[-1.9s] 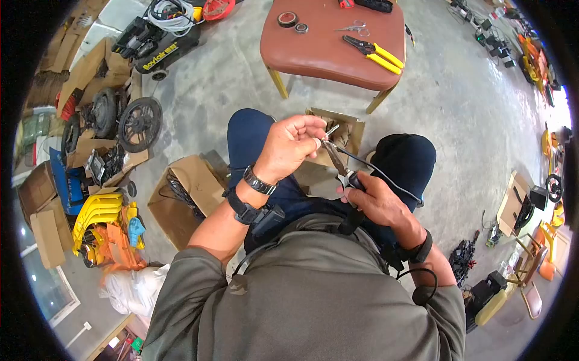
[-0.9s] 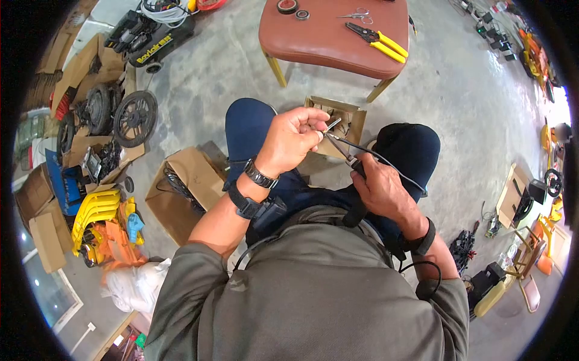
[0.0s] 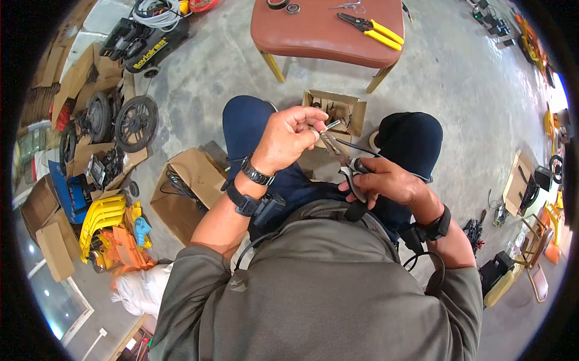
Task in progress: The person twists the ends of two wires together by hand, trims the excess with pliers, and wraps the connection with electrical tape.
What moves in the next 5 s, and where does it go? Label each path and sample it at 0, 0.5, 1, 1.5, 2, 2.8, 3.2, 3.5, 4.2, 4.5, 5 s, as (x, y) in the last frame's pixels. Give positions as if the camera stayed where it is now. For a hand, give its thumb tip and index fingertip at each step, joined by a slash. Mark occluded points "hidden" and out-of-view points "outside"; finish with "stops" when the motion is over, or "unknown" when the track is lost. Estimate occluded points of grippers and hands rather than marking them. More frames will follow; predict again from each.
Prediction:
needle-nose pliers with grey-black handles: (347, 163) (345, 167) (345, 169) (348, 171) (366, 165) (355, 155) (354, 149) (353, 146) (346, 152) (344, 152) (398, 128)
black cable with spliced wire ends: (349, 144) (348, 149) (346, 153) (349, 163) (335, 156) (337, 164) (337, 165) (338, 166) (335, 173) (337, 176) (341, 156)
left hand: (315, 134)/(324, 117) (313, 139)/(324, 122) (312, 144)/(324, 128) (316, 151)/(329, 139) (316, 149)/(328, 134) (312, 157)/(326, 138) (308, 156)/(325, 137) (311, 156)/(326, 136) (311, 164)/(325, 143) (311, 170)/(329, 147) (315, 144)/(327, 129)
right hand: (355, 178)/(346, 177) (354, 184)/(350, 184) (354, 184)/(352, 187) (358, 184)/(361, 185) (384, 184)/(382, 168) (374, 166)/(356, 147) (371, 156)/(346, 137) (371, 152)/(345, 130) (361, 154)/(341, 139) (356, 150)/(337, 141) (401, 146)/(400, 131)

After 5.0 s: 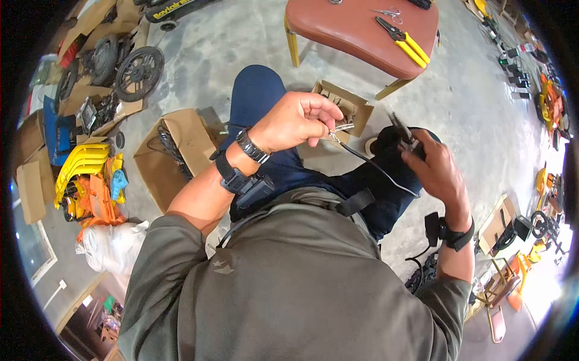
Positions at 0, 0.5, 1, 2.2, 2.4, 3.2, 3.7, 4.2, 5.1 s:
needle-nose pliers with grey-black handles: (406, 137) (348, 165) (347, 166) (336, 159) (337, 160) (351, 170) (350, 175) (378, 168) (385, 144)
black cable with spliced wire ends: (347, 148) (351, 147) (351, 150) (351, 150) (349, 150) (327, 146) (348, 156) (348, 156) (345, 139)
left hand: (325, 130)/(340, 119) (325, 126)/(341, 114) (325, 129)/(339, 117) (323, 132)/(338, 123) (322, 134)/(337, 123) (318, 141)/(336, 134) (322, 142)/(335, 128) (329, 144)/(339, 129) (321, 123)/(336, 107)
right hand: (405, 155)/(407, 140) (344, 184)/(342, 175) (348, 184)/(344, 176) (347, 180)/(335, 159) (348, 181)/(333, 161) (373, 186)/(353, 172) (368, 201)/(352, 178) (394, 196)/(380, 164) (396, 171)/(388, 141)

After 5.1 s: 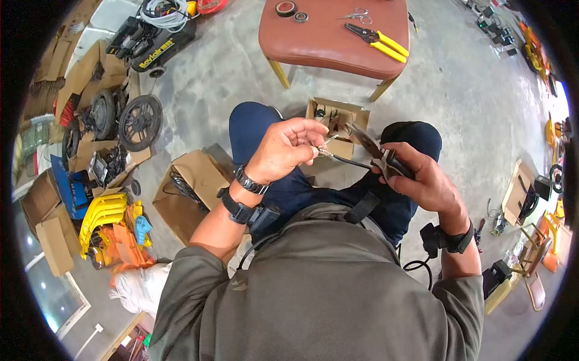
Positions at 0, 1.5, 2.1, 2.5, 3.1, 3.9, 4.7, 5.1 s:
needle-nose pliers with grey-black handles: (378, 155) (346, 153) (348, 154) (375, 137) (336, 47) stops
black cable with spliced wire ends: (340, 159) (336, 165) (335, 172) (335, 165) (344, 160) (329, 155) (337, 182) (323, 182)
roll of black electrical tape: (286, 9) (286, 9) (286, 9) (286, 9) (286, 9) (284, 8) (328, 144) (322, 164)
left hand: (314, 150)/(325, 130) (311, 156)/(322, 138) (311, 159)/(322, 139) (313, 155)/(319, 138) (321, 145)/(327, 131) (305, 150)/(305, 131) (315, 152)/(314, 130) (313, 172)/(315, 149)
right hand: (394, 179)/(381, 151) (376, 163)/(355, 149) (382, 160)/(357, 150) (390, 152)/(375, 131) (351, 59)/(345, 45) (289, 10)/(288, 7) (346, 151)/(335, 143) (335, 182)/(327, 162)

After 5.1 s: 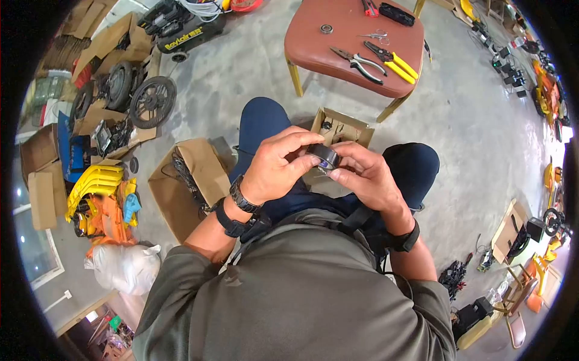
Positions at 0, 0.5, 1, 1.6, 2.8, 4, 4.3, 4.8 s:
black cable with spliced wire ends: (322, 171) (247, 152) (249, 152) (248, 150) (243, 148) (300, 169) stops
roll of black electrical tape: (323, 157) (318, 158) (317, 163) (316, 157) (323, 156) (330, 172) stops
left hand: (314, 161)/(319, 140) (309, 168)/(318, 141) (311, 163)/(322, 146) (311, 162)/(319, 135) (312, 165)/(315, 140) (312, 179)/(319, 167) stops
right hand: (332, 176)/(328, 156) (322, 179)/(326, 163) (318, 183)/(328, 171) (319, 178)/(321, 164) (330, 172)/(325, 154) (336, 184)/(329, 173) stops

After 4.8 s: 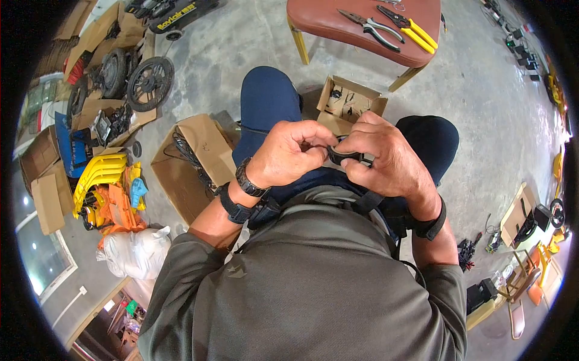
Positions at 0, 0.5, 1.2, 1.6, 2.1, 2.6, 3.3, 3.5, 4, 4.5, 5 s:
black cable with spliced wire ends: (312, 146) (314, 146) (309, 141) (310, 139) (313, 139) (310, 136) (304, 136) (302, 135) (242, 132) (297, 137) (295, 135)
roll of black electrical tape: (345, 151) (344, 152) (343, 146) (340, 144) (339, 142) (338, 140) (337, 141) (335, 140) (328, 139) stops
left hand: (323, 153)/(333, 143) (321, 153)/(332, 146) (316, 147)/(331, 138) (320, 149)/(326, 134) (319, 145)/(328, 131) (317, 142)/(328, 122) (318, 140)/(324, 121) (314, 139)/(324, 118) (312, 137)/(324, 115) (310, 140)/(313, 114) (307, 140)/(314, 113)
right hand: (353, 164)/(347, 154) (353, 167)/(345, 155) (352, 160)/(345, 149) (347, 160)/(340, 149) (342, 157)/(344, 150) (342, 157)/(342, 149) (345, 158)/(340, 148) (341, 155)/(337, 146) (336, 152)/(327, 140) (341, 153)/(330, 139) (334, 154)/(326, 144)

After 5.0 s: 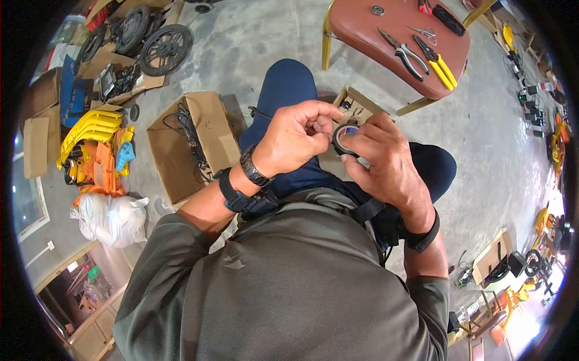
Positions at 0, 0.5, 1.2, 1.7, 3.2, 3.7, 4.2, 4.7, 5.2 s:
black cable with spliced wire ends: (317, 132) (317, 131) (317, 132) (315, 132) (313, 132) (312, 133) (328, 141) (309, 133) (259, 116)
left hand: (327, 139)/(340, 115) (327, 138)/(342, 112) (331, 138)/(338, 112) (326, 137)/(338, 111) (324, 139)/(338, 114) (323, 139)/(338, 111) (322, 133)/(329, 107) (323, 139)/(333, 115) (322, 135)/(334, 117)
right hand: (352, 158)/(348, 146) (349, 159)/(346, 146) (355, 155)/(350, 143) (352, 157)/(347, 145) (350, 158)/(346, 145) (349, 159)/(345, 145) (355, 153)/(349, 140) (348, 157)/(342, 144) (343, 156)/(336, 142)

